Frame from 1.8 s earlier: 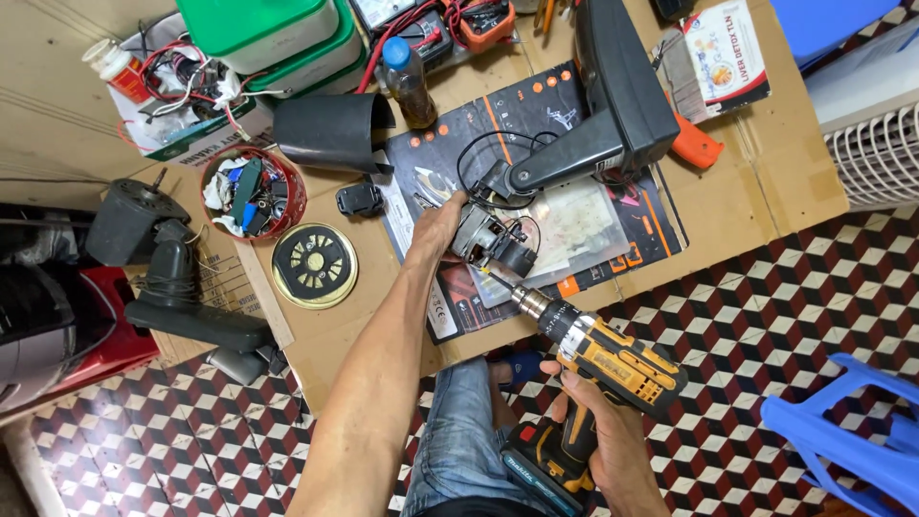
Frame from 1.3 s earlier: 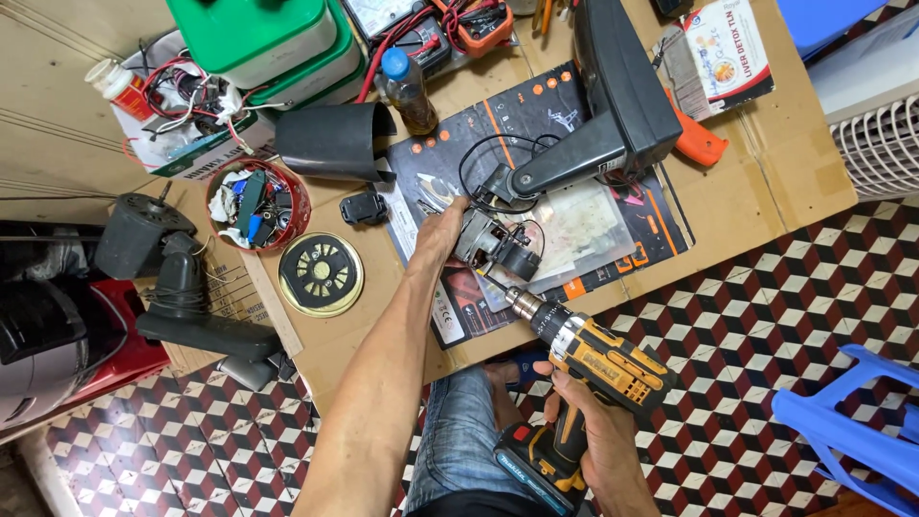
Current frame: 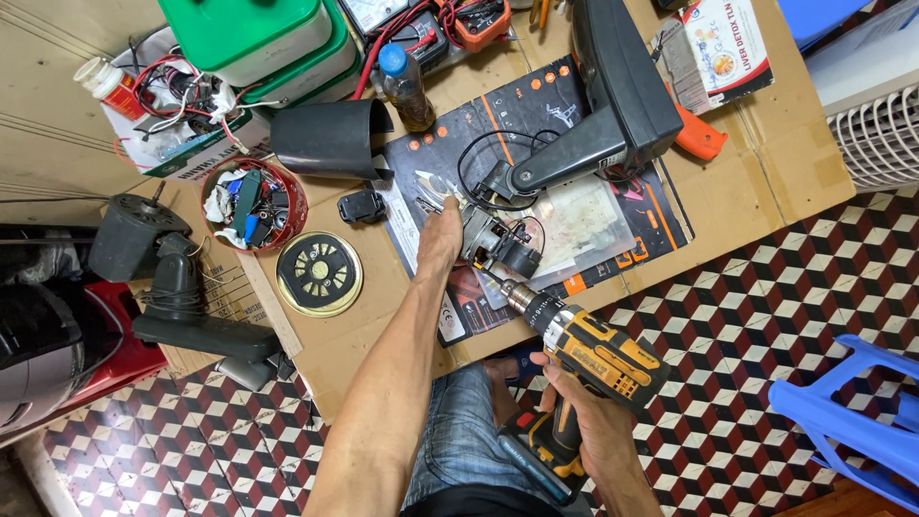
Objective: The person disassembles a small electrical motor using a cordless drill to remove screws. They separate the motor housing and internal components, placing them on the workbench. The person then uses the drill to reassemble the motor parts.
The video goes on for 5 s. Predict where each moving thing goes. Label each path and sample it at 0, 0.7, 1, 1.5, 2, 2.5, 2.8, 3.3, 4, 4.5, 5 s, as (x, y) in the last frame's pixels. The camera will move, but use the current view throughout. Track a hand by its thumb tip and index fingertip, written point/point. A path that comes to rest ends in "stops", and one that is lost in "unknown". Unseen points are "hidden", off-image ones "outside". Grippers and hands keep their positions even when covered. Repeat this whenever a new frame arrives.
yellow and black cordless drill: (589, 368) (590, 360) (592, 358) (595, 361) (598, 362) (598, 363) (615, 363) (638, 377) (586, 350) (584, 342) (584, 341)
small metal fan motor: (494, 243) (494, 242) (495, 240) (493, 241) (494, 241) (494, 243) (495, 242) (484, 239) (470, 243) stops
left hand: (450, 197)/(444, 224) (442, 199)/(442, 222) (443, 199)/(443, 221) (443, 198)/(441, 219) (445, 197)/(432, 215) (446, 198)/(438, 218) (446, 199)/(450, 222) (462, 208)/(489, 230) (451, 211)/(476, 232) stops
right hand: (554, 367)/(546, 351) (554, 362)/(552, 347) (555, 364)/(553, 350) (559, 364)/(555, 351) (561, 366)/(558, 348) (563, 365)/(558, 353) (581, 371)/(575, 364) (617, 411)/(614, 377) (621, 364)/(587, 347) (563, 384)/(567, 358) (571, 384)/(580, 353)

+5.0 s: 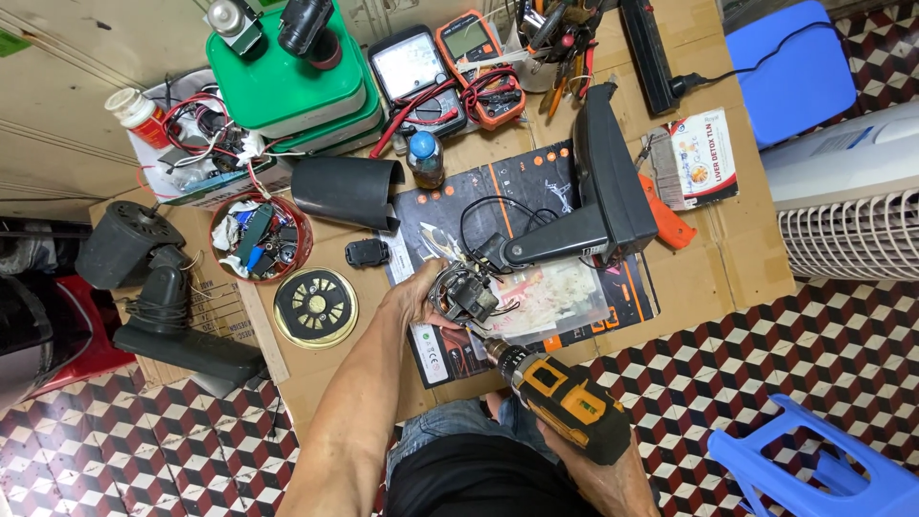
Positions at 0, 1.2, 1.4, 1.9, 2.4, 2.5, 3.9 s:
yellow and black cordless drill: (564, 401) (529, 412) (531, 413) (552, 425) (632, 447) (647, 439) (759, 284)
small metal fan motor: (464, 293) (466, 296) (468, 298) (468, 301) (501, 315) (499, 312) (478, 321)
left hand: (448, 264)/(466, 283) (444, 270)/(468, 290) (445, 268)/(467, 291) (445, 270)/(465, 288) (463, 276)/(456, 285) (458, 275)/(455, 284) (427, 274)/(429, 282)
right hand: (550, 442)/(560, 412) (522, 439)/(524, 369) (525, 435)/(524, 363) (556, 437)/(551, 383) (630, 475)/(628, 445) (638, 490)/(638, 458) (748, 267)/(733, 270)

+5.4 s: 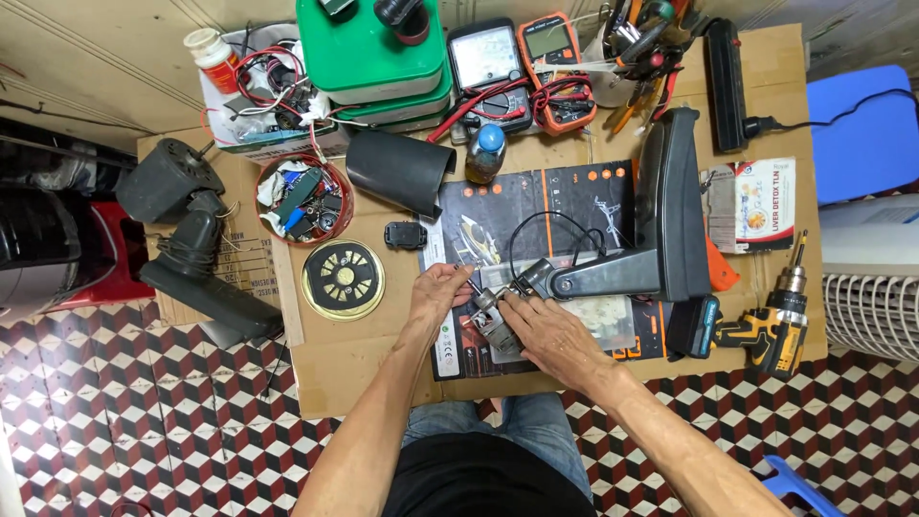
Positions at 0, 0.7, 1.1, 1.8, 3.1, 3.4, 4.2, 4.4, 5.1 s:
yellow and black cordless drill: (765, 330) (765, 330) (765, 330) (765, 330) (765, 330) (765, 330) (765, 330) (765, 330) (845, 487)
small metal fan motor: (500, 322) (498, 325) (497, 325) (498, 324) (497, 325) (499, 324) (526, 314) (521, 319) (521, 321)
left hand: (470, 267)/(464, 273) (466, 267)/(467, 270) (469, 270)/(467, 273) (467, 269)/(466, 273) (467, 268)/(467, 273) (469, 269)/(468, 273) (529, 332)/(476, 272) (529, 358)/(485, 276) (558, 363)/(508, 275)
right hand: (526, 355)/(503, 301) (527, 355)/(501, 305) (527, 355)/(502, 305) (527, 356)/(502, 305) (527, 355)/(502, 306) (528, 355)/(503, 305) (688, 349)/(693, 338) (745, 331)/(732, 337) (784, 460)/(794, 460)

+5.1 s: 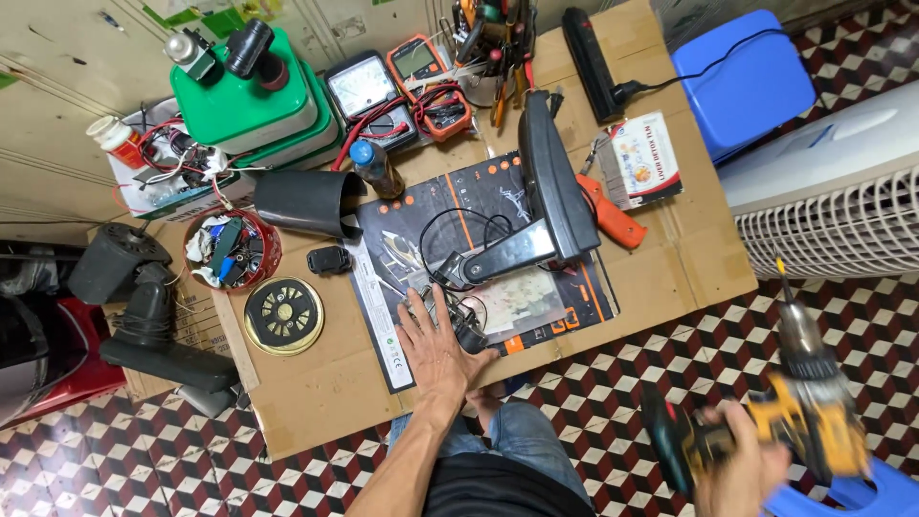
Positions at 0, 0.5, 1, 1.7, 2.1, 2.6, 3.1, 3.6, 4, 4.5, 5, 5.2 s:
yellow and black cordless drill: (790, 419) (717, 444) (600, 417) (537, 383) (520, 351) (519, 346) (517, 343) (510, 347) (510, 346) (480, 302) (448, 293) (453, 282)
small metal fan motor: (454, 322) (454, 314) (419, 295) (413, 297) stops
left hand: (499, 356)/(432, 282) (478, 350)/(428, 273) (426, 312)/(406, 259) (409, 288)/(406, 262) stops
right hand: (733, 406)/(745, 406) (660, 450)/(657, 413) (561, 443)/(562, 431) (510, 418)/(507, 415) (494, 379)/(488, 363) (492, 373)/(488, 362) (489, 372)/(485, 365) (483, 376)/(480, 367) (483, 375)/(481, 367) (470, 351)/(470, 329) (448, 343)/(466, 314) (448, 340)/(453, 303)

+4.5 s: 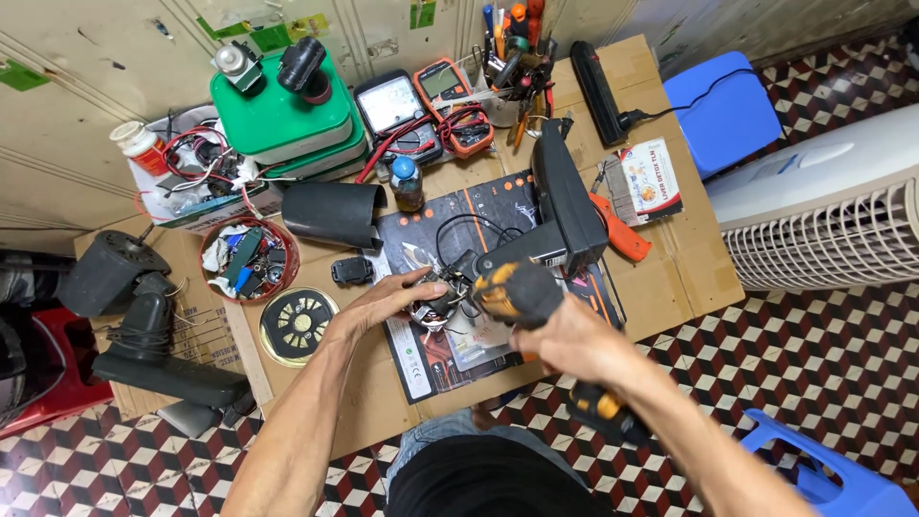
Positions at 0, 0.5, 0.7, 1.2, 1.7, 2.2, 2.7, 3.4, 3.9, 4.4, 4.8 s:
yellow and black cordless drill: (523, 299) (495, 290) (502, 279) (500, 263) (496, 281) (497, 260) (490, 277) (494, 269) (491, 267) (492, 276) (491, 286)
right hand: (513, 345)/(510, 325) (497, 337)/(508, 311) (499, 334)/(496, 299) (522, 299)/(525, 283) (516, 318)/(489, 263) (508, 310)/(504, 261) (500, 320)/(478, 260) (498, 311)/(506, 278) (496, 313)/(520, 288) (493, 325)/(507, 295) (478, 333)/(484, 307)

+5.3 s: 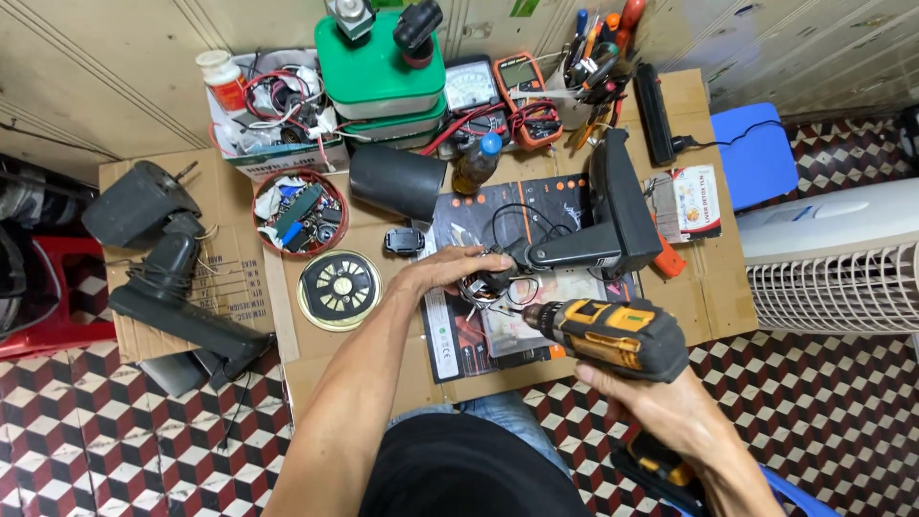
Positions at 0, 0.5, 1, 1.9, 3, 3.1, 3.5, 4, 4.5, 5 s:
yellow and black cordless drill: (615, 339) (582, 335) (576, 333) (566, 318) (545, 289) (546, 288) (543, 290) (545, 289) (560, 298) (766, 383)
right hand: (572, 369)/(579, 337) (550, 365)/(555, 345) (546, 365)/(548, 340) (537, 355)/(537, 319) (528, 332)/(552, 316) (529, 333)/(554, 315) (530, 336)/(552, 314) (532, 334)/(556, 313) (545, 345)/(550, 314) (755, 369)/(752, 357)

